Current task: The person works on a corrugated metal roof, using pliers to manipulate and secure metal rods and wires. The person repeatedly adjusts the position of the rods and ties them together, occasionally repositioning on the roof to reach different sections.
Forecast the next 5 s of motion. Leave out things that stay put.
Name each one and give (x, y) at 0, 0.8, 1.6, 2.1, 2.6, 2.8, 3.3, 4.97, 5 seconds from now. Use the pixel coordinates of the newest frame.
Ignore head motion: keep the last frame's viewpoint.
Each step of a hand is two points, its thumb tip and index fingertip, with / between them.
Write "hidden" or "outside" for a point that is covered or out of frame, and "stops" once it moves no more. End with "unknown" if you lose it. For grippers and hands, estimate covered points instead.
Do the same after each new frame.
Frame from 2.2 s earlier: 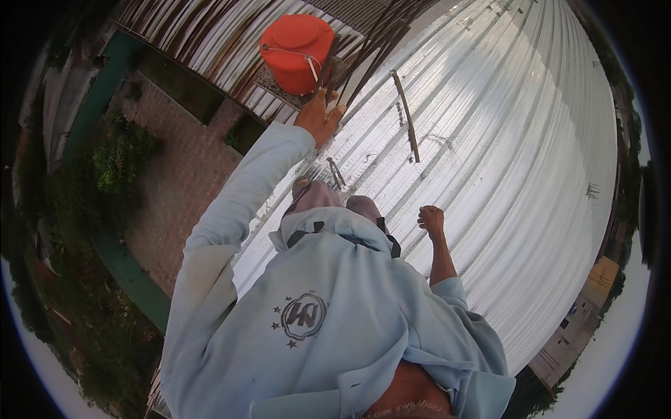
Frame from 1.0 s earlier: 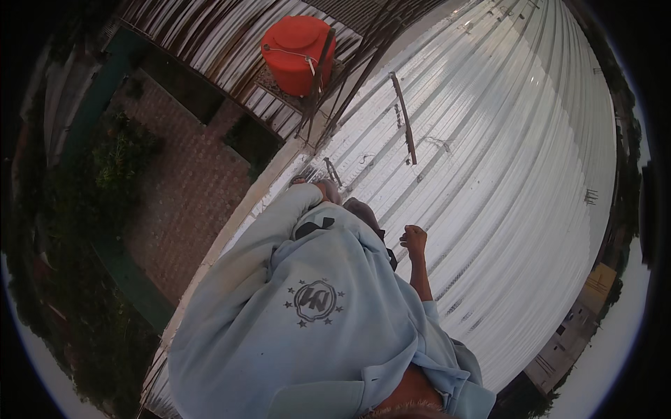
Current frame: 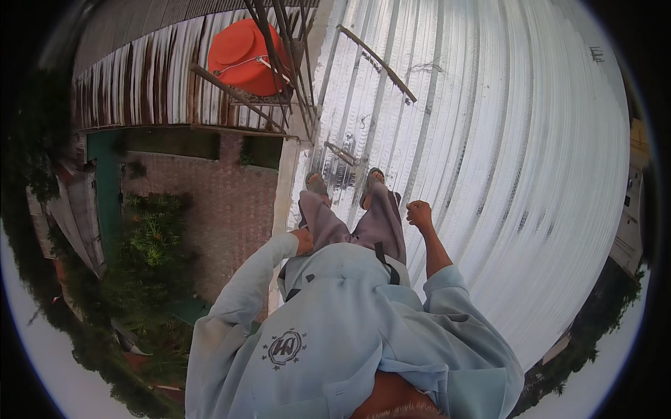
tangle of thin tie wire: (428, 68) (428, 68) (424, 117) (401, 135) (403, 135) (402, 131) (422, 125) (374, 112) (374, 112)
length of tie wire: hidden hidden hidden hidden hidden hidden (406, 108) (424, 120) (424, 120)
left hand: (309, 249)/(305, 251) (348, 150)/(343, 148) (366, 120)/(362, 118) (380, 135)/(377, 133) (394, 138)/(392, 134) (395, 129)/(393, 129) (387, 99)/(384, 99) (411, 123)/(412, 117) (413, 123)/(414, 120)
right hand: (406, 205)/(406, 207) (411, 79)/(414, 79) (395, 135)/(396, 135) (412, 138)/(413, 135) (403, 140)/(404, 141) (404, 136)/(403, 137) (424, 124)/(424, 126) (440, 126)/(434, 122) (440, 124)/(433, 120)

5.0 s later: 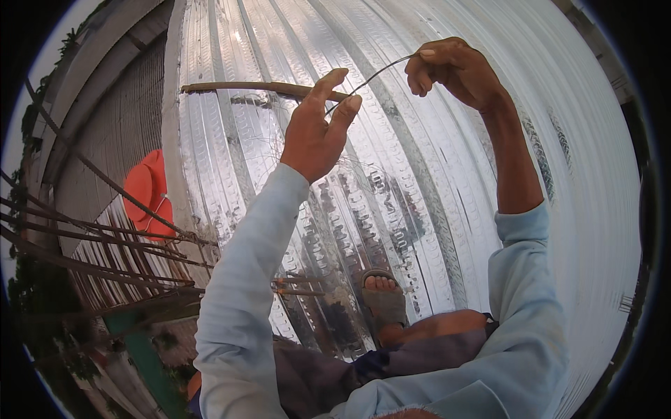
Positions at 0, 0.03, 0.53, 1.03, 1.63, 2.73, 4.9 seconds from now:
length of tie wire: (377, 73) (376, 69) (238, 168) (223, 195) (239, 225) (170, 338) (231, 332)
left hand: (349, 105)/(341, 90) (355, 101)/(353, 95) (215, 123)/(234, 120) (209, 171)/(213, 159) (203, 189)/(215, 191) (95, 320)/(100, 306) (196, 298)/(193, 287)
right hand: (426, 50)/(405, 63) (421, 41)/(397, 55) (278, 200)/(278, 202) (260, 222)/(268, 221) (284, 239)/(287, 242) (204, 327)/(214, 318) (207, 306)/(204, 300)

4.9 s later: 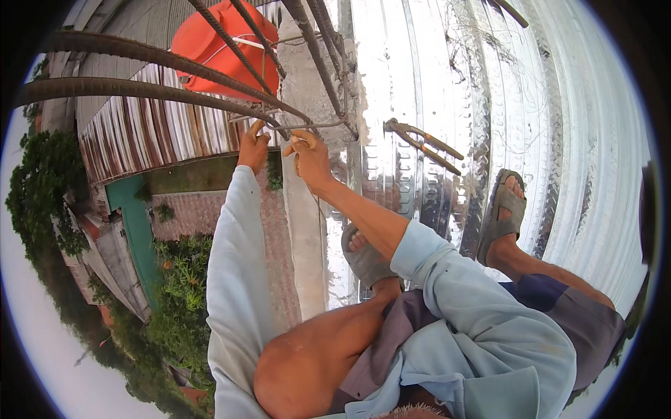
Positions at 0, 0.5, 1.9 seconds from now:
length of tie wire: (312, 189) (304, 185) (280, 141)
left hand: (266, 133)/(265, 119) (264, 117)/(270, 106) (276, 118)/(283, 127)
right hand: (292, 142)/(287, 134) (288, 127)/(280, 122) (278, 130)/(273, 132)

